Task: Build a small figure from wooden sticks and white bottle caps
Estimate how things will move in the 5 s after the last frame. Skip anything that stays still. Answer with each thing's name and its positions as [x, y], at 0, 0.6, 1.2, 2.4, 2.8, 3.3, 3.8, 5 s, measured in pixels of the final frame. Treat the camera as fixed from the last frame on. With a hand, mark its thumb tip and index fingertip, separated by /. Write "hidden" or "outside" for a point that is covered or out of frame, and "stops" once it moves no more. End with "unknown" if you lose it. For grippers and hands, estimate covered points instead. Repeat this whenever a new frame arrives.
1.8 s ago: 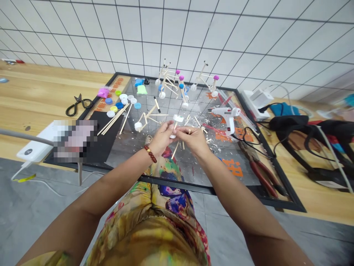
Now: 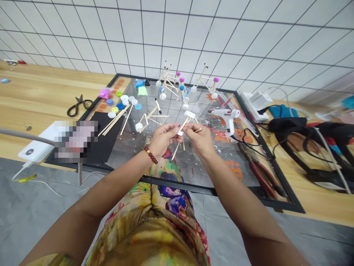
left hand: [183, 128]/[179, 126] [177, 123]/[176, 123] [176, 121]/[180, 125] [179, 123]/[181, 134] [182, 127]/[183, 134] [180, 127]/[180, 134] [180, 125]/[179, 136] [182, 126]/[181, 129]

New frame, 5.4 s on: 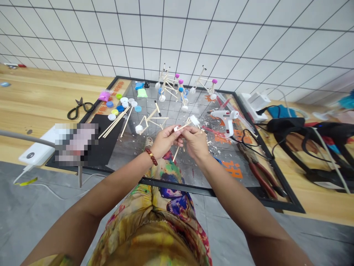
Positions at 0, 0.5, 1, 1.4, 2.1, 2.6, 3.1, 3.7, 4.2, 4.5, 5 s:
stick axle with two white bottle caps: [185, 125] [185, 125] [184, 127] [184, 125] [179, 124] [165, 140] [165, 143] [172, 131] [173, 131] [171, 130] [175, 134]
short wooden stick: hidden hidden hidden hidden hidden [190, 136] [172, 144] [186, 128] [186, 129] [201, 130] [190, 138]
left hand: [185, 131]/[184, 129] [183, 128]/[182, 133] [175, 124]/[179, 139] [183, 129]/[179, 132] [180, 131]/[172, 128] [162, 145]/[166, 137] [166, 132]/[164, 130] [176, 127]/[175, 130] [177, 127]/[176, 129] [175, 126]/[175, 128] [179, 132]/[175, 132]
right hand: [179, 128]/[180, 131] [178, 128]/[181, 131] [178, 130]/[179, 133] [178, 129]/[179, 132] [186, 138]/[184, 140] [188, 136]/[180, 136] [166, 154]/[165, 141] [189, 132]/[185, 129] [191, 136]/[185, 132] [192, 135]/[190, 123] [174, 139]/[175, 140]

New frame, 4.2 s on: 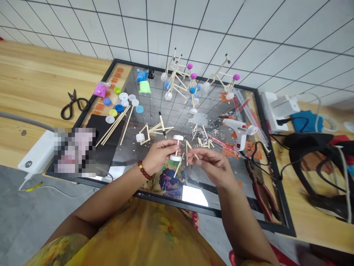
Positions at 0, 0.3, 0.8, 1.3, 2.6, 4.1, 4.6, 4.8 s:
stick axle with two white bottle caps: [177, 148] [176, 147] [179, 153] [180, 153] [123, 188] [180, 156] [138, 174] [155, 174]
short wooden stick: [192, 151] [209, 156] [196, 160] [194, 159] hidden hidden hidden hidden
long wooden stick: [179, 166] [179, 166] [179, 166] [179, 166] [159, 159] hidden hidden hidden
left hand: [182, 146]/[181, 144] [180, 145]/[180, 143] [184, 152]/[180, 149] [185, 151]/[182, 150] [127, 190]/[128, 191] [191, 153]/[183, 159] [143, 174]/[149, 163] [158, 174]/[162, 170]
right hand: [197, 163]/[191, 153] [199, 159]/[198, 143] [178, 159]/[178, 158] [181, 156]/[180, 159] [155, 176]/[150, 166] unknown

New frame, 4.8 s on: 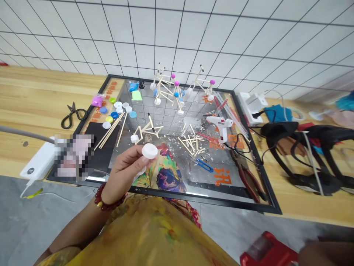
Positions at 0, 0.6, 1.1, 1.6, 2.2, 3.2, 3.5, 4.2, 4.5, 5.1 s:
stick axle with two white bottle caps: [145, 158] [163, 146] [164, 148] [172, 144] [170, 145] [167, 145] [166, 142] [172, 136] [173, 134] [173, 133]
long wooden stick: hidden hidden [223, 148] [186, 142] [186, 139] [188, 141] [176, 155] [186, 179] stops
white hot glue gun: [220, 123] [220, 123] [220, 123] [220, 123] [220, 123] [220, 123] [220, 123] [229, 118] [213, 133] [202, 138]
left hand: [147, 157]/[151, 155] [165, 137]/[164, 138] [168, 142]/[169, 146] [175, 144]/[176, 142] [174, 144]/[174, 143] [172, 143]/[169, 143] [170, 139]/[169, 141] [175, 139]/[176, 136] [176, 137]/[176, 137] [177, 140]/[177, 137]

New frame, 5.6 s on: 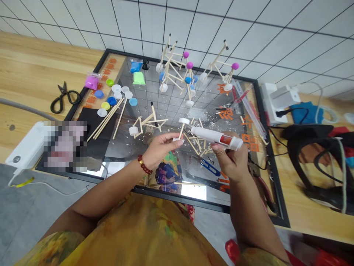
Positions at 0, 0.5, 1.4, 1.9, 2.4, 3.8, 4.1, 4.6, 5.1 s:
stick axle with two white bottle caps: [181, 131] [182, 131] [182, 131] [181, 130] [178, 131] [172, 133] stops
long wooden stick: [189, 183] [189, 183] [189, 183] [189, 183] [189, 183] [297, 146] [189, 138] [208, 142] [204, 138]
white hot glue gun: [216, 138] [217, 138] [215, 139] [232, 127] [246, 118] [236, 123] stops
left hand: [185, 142]/[184, 136] [185, 142]/[185, 136] [185, 143]/[184, 136] [182, 140]/[184, 135] [182, 141]/[181, 135] [174, 135]/[175, 137] stops

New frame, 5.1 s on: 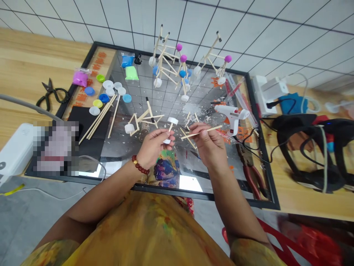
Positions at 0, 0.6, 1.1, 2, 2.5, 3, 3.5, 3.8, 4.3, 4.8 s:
stick axle with two white bottle caps: [170, 130] [170, 131] [174, 133] [176, 136] [175, 136] [176, 136] [175, 137] [175, 137] [175, 138] [177, 140]
long wooden stick: [201, 132] [196, 132] [200, 137] [198, 138] [200, 139] [198, 138] [197, 139] [197, 139] [197, 138] [201, 142]
left hand: [173, 132]/[174, 133] [173, 132]/[173, 133] [176, 134]/[177, 136] [179, 138]/[178, 138] [179, 138]/[178, 138] [179, 138]/[178, 138] [180, 138]/[179, 139] [179, 139]/[178, 139] [180, 140]/[179, 140] [181, 142]/[180, 142]
right hand: [202, 131]/[193, 133] [199, 154]/[193, 127] [194, 139]/[191, 133] [192, 139]/[190, 136] [193, 140]/[191, 135] [191, 140]/[190, 136] [191, 140]/[189, 136] [191, 140]/[189, 136] [190, 139]/[188, 136] [186, 141]/[186, 136]

